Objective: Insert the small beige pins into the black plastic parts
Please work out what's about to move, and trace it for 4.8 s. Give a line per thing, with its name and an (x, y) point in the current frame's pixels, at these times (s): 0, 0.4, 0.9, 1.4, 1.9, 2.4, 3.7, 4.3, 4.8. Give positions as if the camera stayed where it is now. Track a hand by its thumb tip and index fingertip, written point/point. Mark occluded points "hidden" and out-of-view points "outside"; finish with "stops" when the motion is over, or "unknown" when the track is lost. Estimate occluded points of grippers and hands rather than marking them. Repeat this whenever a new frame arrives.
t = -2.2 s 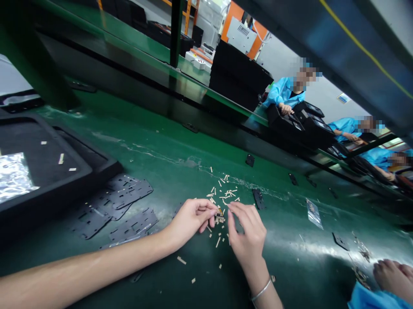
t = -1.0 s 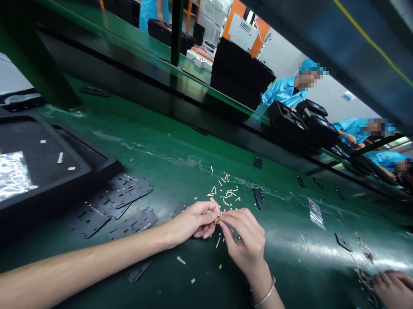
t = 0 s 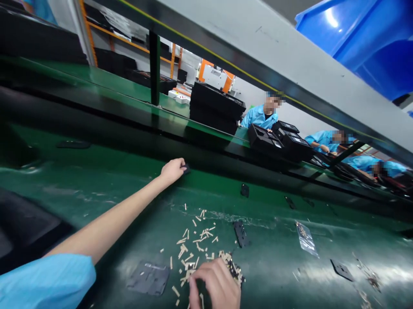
black plastic plate: (185, 168) (186, 286) (174, 305) (170, 306) (169, 306) (168, 307) (166, 301) outside outside
small beige pin: (199, 267) (208, 258) (202, 270) (201, 268) (201, 268) (203, 262) hidden hidden hidden
left hand: (188, 171)/(186, 170) (192, 267)/(182, 262) (186, 285)/(179, 282) (184, 285)/(178, 286) (184, 284)/(178, 284) (185, 280)/(180, 278) outside/(198, 253) (177, 298)/(197, 254) (172, 299)/(198, 258)
right hand: (202, 278)/(194, 285) (211, 260)/(211, 264) (203, 273)/(204, 278) (201, 273)/(203, 278) (201, 271)/(203, 277) (210, 261)/(208, 262) (206, 275)/(202, 279) (193, 297)/(200, 290) (193, 296)/(201, 292)

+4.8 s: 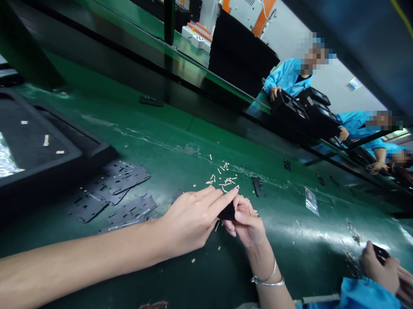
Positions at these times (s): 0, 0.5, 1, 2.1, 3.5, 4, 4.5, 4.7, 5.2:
black plastic plate: (226, 209) (217, 207) (224, 209) (231, 122) stops
left hand: (215, 213)/(236, 191) (222, 219)/(232, 190) (220, 219)/(233, 189) (212, 182)/(218, 179) (219, 201)/(219, 206) (215, 199)/(217, 207) (218, 200)/(217, 212) (217, 192)/(216, 203) (209, 200)/(214, 210)
right hand: (235, 213)/(236, 213) (225, 215)/(231, 212) (234, 198)/(235, 207) (228, 199)/(225, 202) (223, 200)/(224, 205) (224, 204)/(217, 201) (229, 202)/(223, 201) (237, 197)/(232, 198) (221, 205)/(216, 201)

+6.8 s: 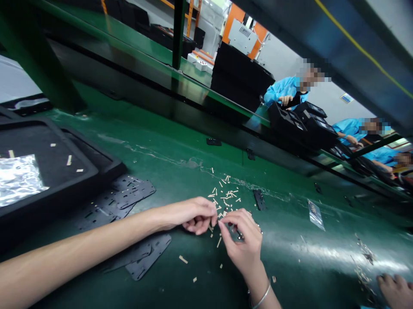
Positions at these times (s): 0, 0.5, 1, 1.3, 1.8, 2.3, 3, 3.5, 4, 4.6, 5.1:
black plastic plate: hidden (208, 205) (218, 227) (217, 225) (217, 224) (217, 226) (219, 227) (222, 231) (219, 223) (218, 218) (211, 164)
small beige pin: (219, 221) (226, 216) (232, 211) (227, 214) (227, 212) (226, 213) (229, 210) hidden hidden hidden hidden
left hand: (218, 215)/(211, 222) (205, 205)/(203, 204) (226, 225)/(219, 219) (222, 223)/(217, 219) (220, 223)/(217, 220) (221, 224)/(218, 221) (223, 225)/(220, 220) (227, 227)/(225, 215) (219, 232)/(234, 208) (216, 228)/(229, 207) (211, 167)/(217, 170)
right hand: (225, 223)/(222, 225) (229, 216)/(229, 219) (234, 214)/(235, 217) (230, 217)/(230, 219) (229, 215)/(229, 218) (228, 215)/(229, 217) (232, 211)/(230, 211) (233, 221)/(235, 223) (225, 225)/(228, 226) (221, 226)/(226, 226) (240, 204)/(239, 208)

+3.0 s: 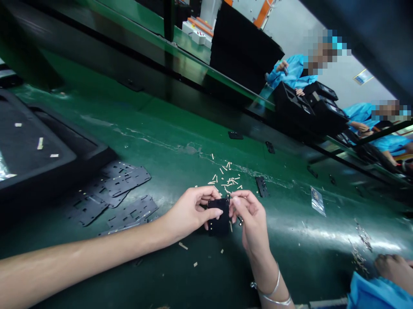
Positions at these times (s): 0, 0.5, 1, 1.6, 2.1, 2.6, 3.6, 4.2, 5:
black plastic plate: (219, 216) (222, 220) (219, 212) (218, 207) (210, 149) (235, 186) (231, 200) (236, 212) (234, 221)
left hand: (224, 214)/(220, 208) (228, 216)/(226, 203) (220, 220)/(235, 196) (216, 216)/(231, 194) (211, 152)/(217, 155) (221, 186)/(245, 178) (226, 199)/(225, 205) (243, 214)/(237, 209) (236, 223)/(234, 221)
right hand: (233, 199)/(232, 199) (234, 210)/(237, 212) (226, 213)/(229, 215) (221, 214)/(227, 215) (242, 192)/(241, 196) (244, 200)/(242, 195) (246, 199)/(244, 202) (251, 215)/(249, 212) (246, 240)/(247, 224)

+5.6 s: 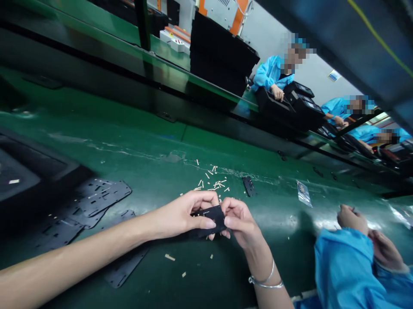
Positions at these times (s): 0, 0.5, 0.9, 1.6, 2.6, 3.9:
black plastic plate: (209, 221) (209, 202) (201, 153) (247, 145) stops
left hand: (221, 226)/(216, 220) (210, 197)/(212, 199) (200, 155)/(202, 149) (202, 176)/(204, 177) (205, 202)/(205, 214) (204, 204)/(206, 212)
right hand: (223, 217)/(223, 218) (224, 200)/(223, 206) (234, 196)/(230, 198) (220, 204)/(218, 208) (215, 202)/(217, 205) (213, 209)/(207, 208)

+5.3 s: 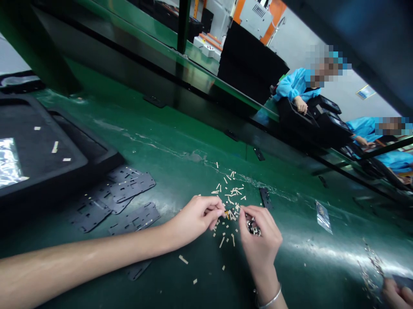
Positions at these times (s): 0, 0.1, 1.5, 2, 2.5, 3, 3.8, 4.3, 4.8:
black plastic plate: (154, 100) (154, 100) (171, 108) (214, 145) (244, 227) (241, 224) (241, 224) (251, 230) (261, 233)
small beige pin: (226, 213) (226, 211) hidden (233, 214) (236, 215) (238, 215) (238, 215) (242, 216) hidden
left hand: (224, 210)/(221, 221) (225, 209)/(221, 218) (174, 113)/(171, 107) (212, 145)/(208, 142) (232, 221)/(223, 215) (229, 223)/(225, 219) (231, 224)/(225, 219) (237, 227)/(226, 217) (238, 245)/(236, 219)
right hand: (244, 215)/(239, 213) (246, 214)/(240, 211) (226, 225)/(221, 227) (235, 217)/(234, 222) (239, 216)/(240, 220) (237, 217)/(239, 223) (237, 218)/(240, 223) (243, 221)/(242, 221) (241, 235)/(245, 234)

